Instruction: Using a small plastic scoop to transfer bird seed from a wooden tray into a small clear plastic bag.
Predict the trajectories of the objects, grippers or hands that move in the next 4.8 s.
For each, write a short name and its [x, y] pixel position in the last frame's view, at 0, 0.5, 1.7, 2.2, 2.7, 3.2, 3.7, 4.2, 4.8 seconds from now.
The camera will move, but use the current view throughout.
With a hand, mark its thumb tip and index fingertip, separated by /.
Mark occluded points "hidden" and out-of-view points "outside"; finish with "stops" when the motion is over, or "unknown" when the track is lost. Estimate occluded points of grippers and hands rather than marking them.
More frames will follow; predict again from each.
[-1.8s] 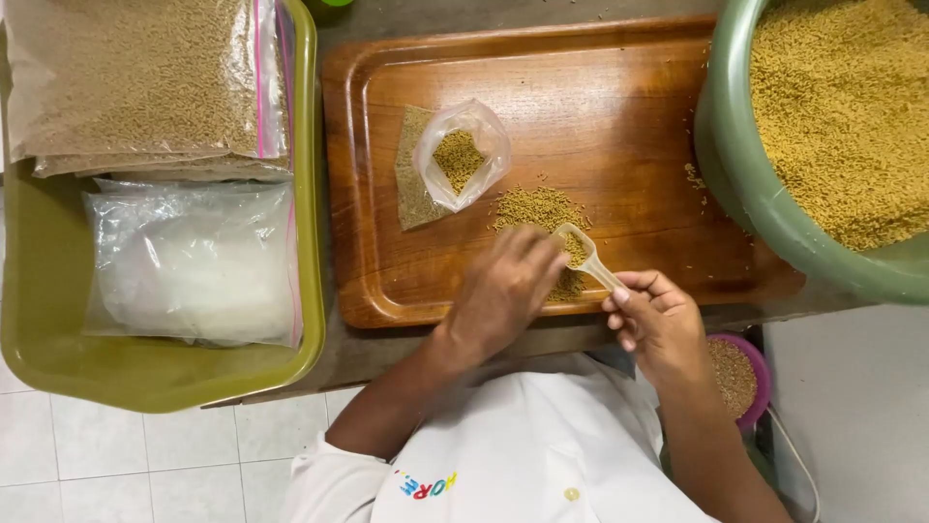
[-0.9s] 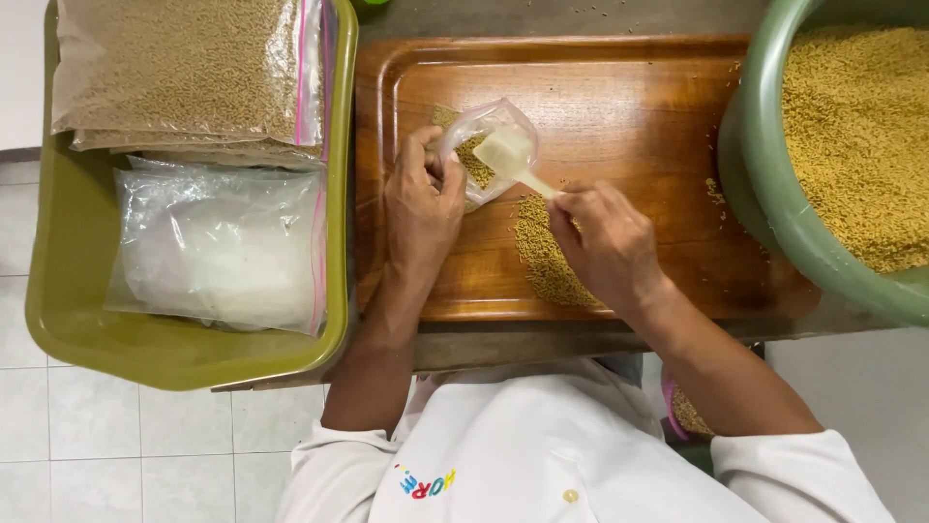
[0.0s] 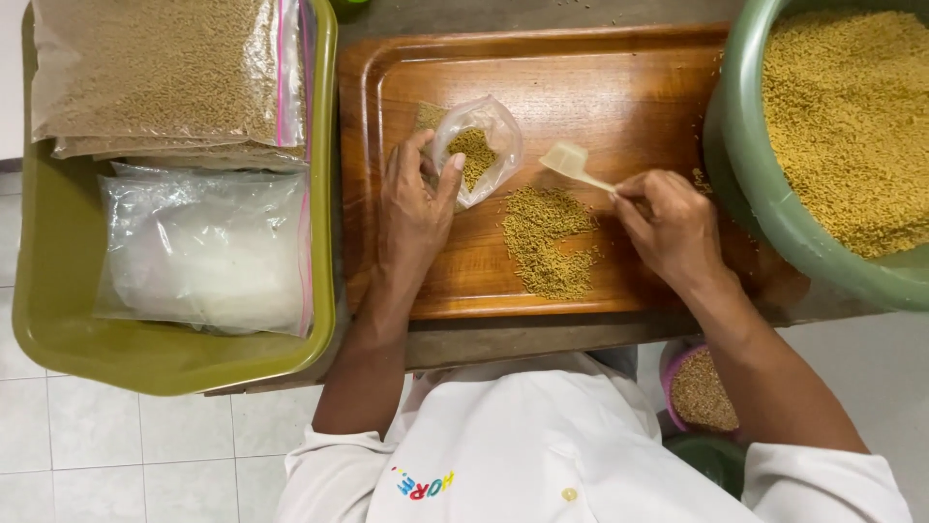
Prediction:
small translucent plastic scoop: [575, 169] [559, 192] [580, 201] [599, 206] [568, 228] [573, 186] [507, 162] [472, 149] [494, 150]
left hand: [458, 162]/[432, 138] [451, 163]/[429, 141] [664, 342]/[656, 311] [518, 242]/[519, 218] [538, 233]/[548, 226] [457, 182]/[443, 179] [447, 181]/[426, 143] [423, 161]/[409, 134] [440, 108]/[449, 92]
right hand: [617, 197]/[623, 198] [603, 203]/[606, 203] [625, 221]/[629, 220] [625, 247]/[631, 245] [595, 265]/[598, 260] [605, 220]/[614, 218] [561, 185]/[566, 192] [511, 160]/[508, 170] [544, 154]/[537, 162]

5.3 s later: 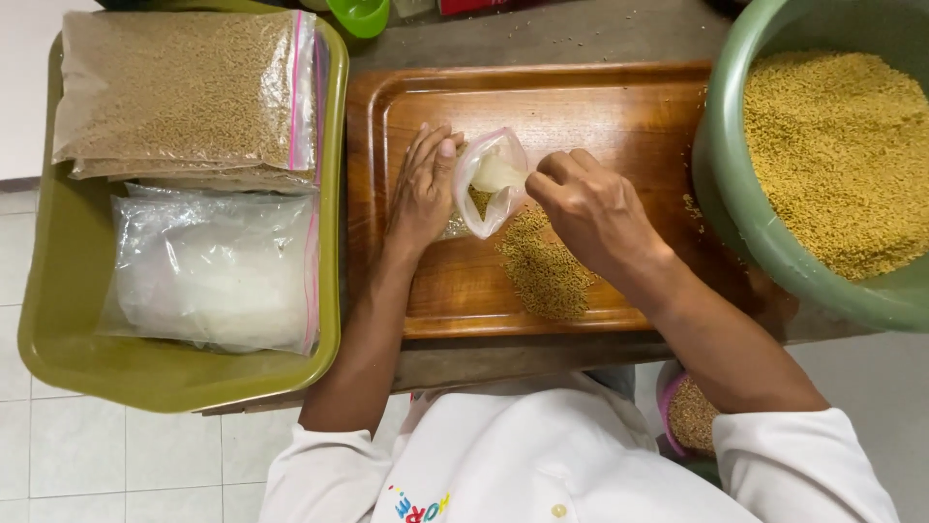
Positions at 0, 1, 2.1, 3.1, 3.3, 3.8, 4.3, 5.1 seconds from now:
small translucent plastic scoop: [502, 176] [508, 185] [558, 193] [599, 258] [568, 265] [571, 271] [550, 181] [575, 202]
left hand: [448, 143]/[464, 137] [442, 146]/[457, 137] [501, 272]/[505, 250] [537, 291]/[532, 260] [535, 284]/[537, 262] [554, 272]/[567, 264] [473, 174]/[451, 145] [463, 182]/[451, 151]
right hand: [541, 184]/[538, 190] [553, 199]/[556, 207] [604, 211]/[603, 212] [617, 306]/[624, 304] [580, 307]/[586, 300] [597, 304]/[595, 296] [577, 220]/[582, 212] [613, 232]/[618, 230]

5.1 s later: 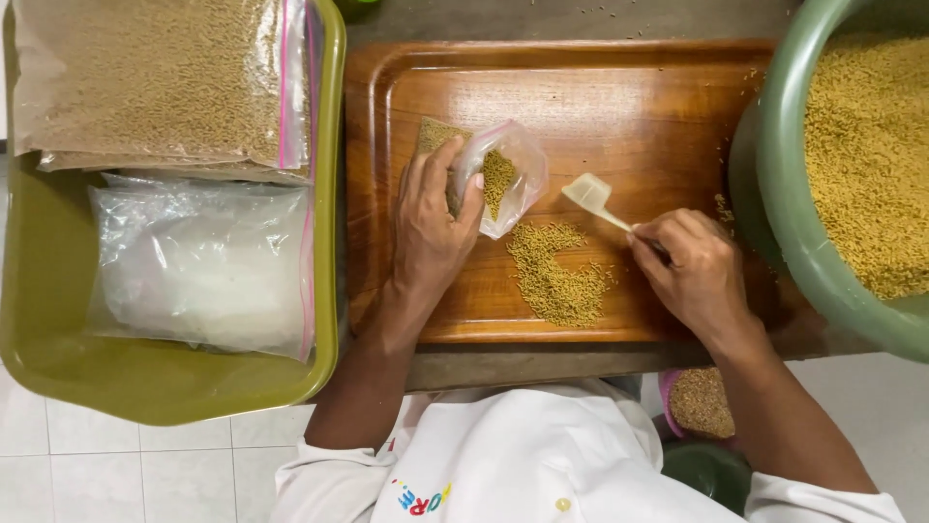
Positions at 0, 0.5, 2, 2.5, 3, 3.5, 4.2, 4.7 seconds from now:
small translucent plastic scoop: [595, 202] [557, 219] [611, 328] [630, 274] [589, 287] [590, 283] [537, 187] [557, 213]
left hand: [473, 180]/[461, 145] [475, 184]/[459, 148] [546, 272]/[535, 269] [539, 278]/[533, 267] [551, 296]/[542, 288] [564, 292]/[578, 288] [445, 204]/[444, 196] [496, 271]/[496, 262]
right hand: [635, 238]/[641, 236] [609, 229]/[612, 228] [662, 335]/[661, 327] [673, 308]/[682, 300] [603, 337]/[608, 334] [623, 318]/[624, 311] [574, 236]/[582, 236] [603, 242]/[609, 240]

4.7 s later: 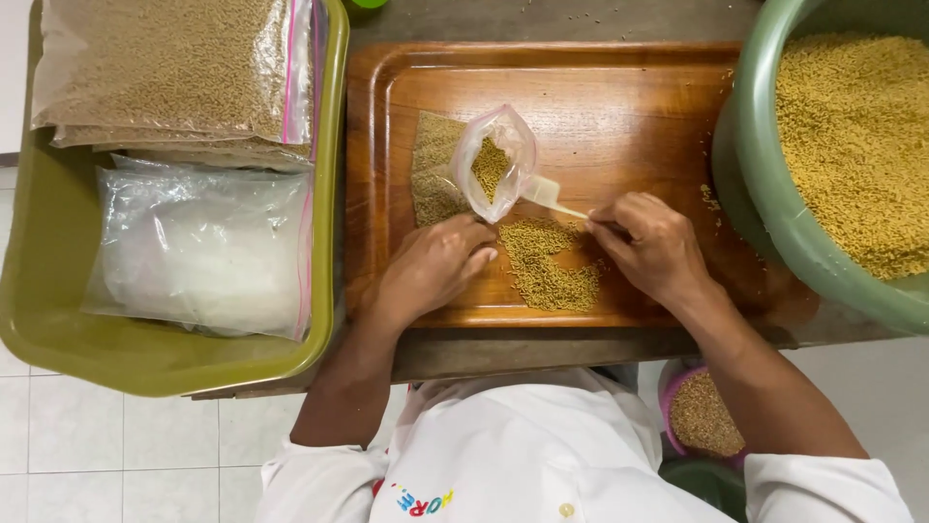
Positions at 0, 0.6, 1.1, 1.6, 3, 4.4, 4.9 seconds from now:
small translucent plastic scoop: [549, 198] [581, 230] [565, 247] [572, 246] [617, 188] [682, 82] [612, 130]
left hand: [489, 253]/[490, 246] [511, 262]/[511, 239] [521, 270]/[528, 259] [552, 261]/[570, 253] [542, 285]/[542, 241] [528, 271]/[528, 224] [525, 275]/[527, 228]
right hand: [593, 225]/[599, 223] [614, 266]/[620, 264] [586, 293]/[594, 286] [609, 275]/[607, 270] [650, 234]/[655, 233] [650, 122]/[666, 111] [618, 175]/[619, 179]

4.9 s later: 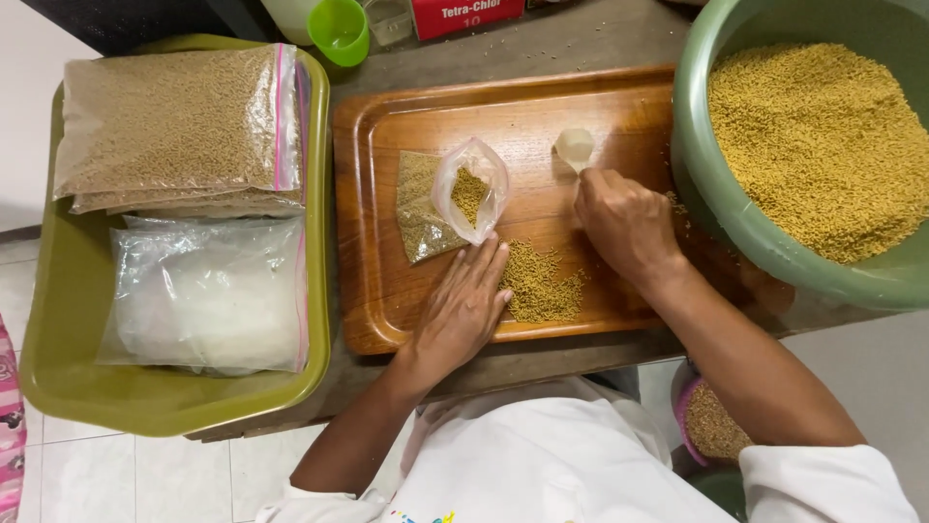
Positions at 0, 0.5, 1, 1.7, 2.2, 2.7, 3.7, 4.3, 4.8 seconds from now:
small translucent plastic scoop: [576, 151] [630, 117] [562, 149] [537, 235] [522, 257] [609, 258] [575, 293] [572, 237] [490, 194]
left hand: [510, 291]/[508, 247] [511, 292]/[509, 247] [514, 292]/[512, 247] [516, 294]/[518, 250] [496, 294]/[491, 253] [513, 312]/[501, 264] [540, 310]/[553, 293] [492, 289]/[496, 273] [485, 287]/[493, 268]
right hand: [587, 191]/[589, 194] [616, 153]/[613, 150] [571, 194]/[567, 179] [562, 279]/[546, 257] [559, 299]/[536, 277] [635, 269]/[639, 266] [600, 283]/[589, 269] [618, 234]/[604, 225] [525, 239]/[506, 223]

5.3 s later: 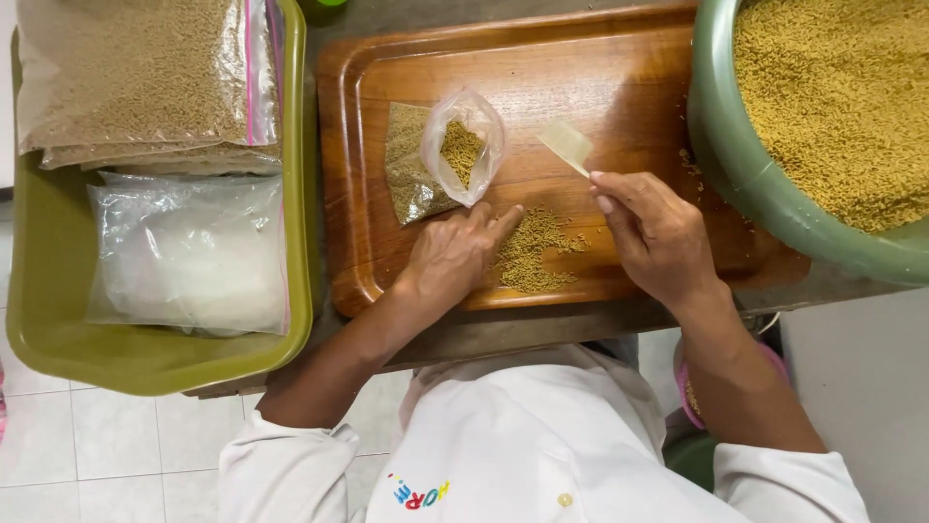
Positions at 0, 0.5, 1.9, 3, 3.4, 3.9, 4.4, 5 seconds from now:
small translucent plastic scoop: [570, 150] [574, 175] [570, 202] [567, 189] [544, 224] [566, 258] [566, 199] [479, 162]
left hand: [483, 229]/[513, 210] [459, 241]/[485, 208] [442, 340]/[427, 303] [514, 284]/[513, 237] [514, 288]/[513, 255] [530, 276]/[538, 269] [486, 224]/[494, 213] [434, 172]/[431, 146]
right hand: [601, 196]/[586, 184] [605, 214]/[594, 201] [604, 233]/[590, 217] [594, 214]/[594, 210] [555, 236]/[576, 241] [595, 252]/[589, 255] [609, 190]/[599, 184] [516, 179]/[507, 179]

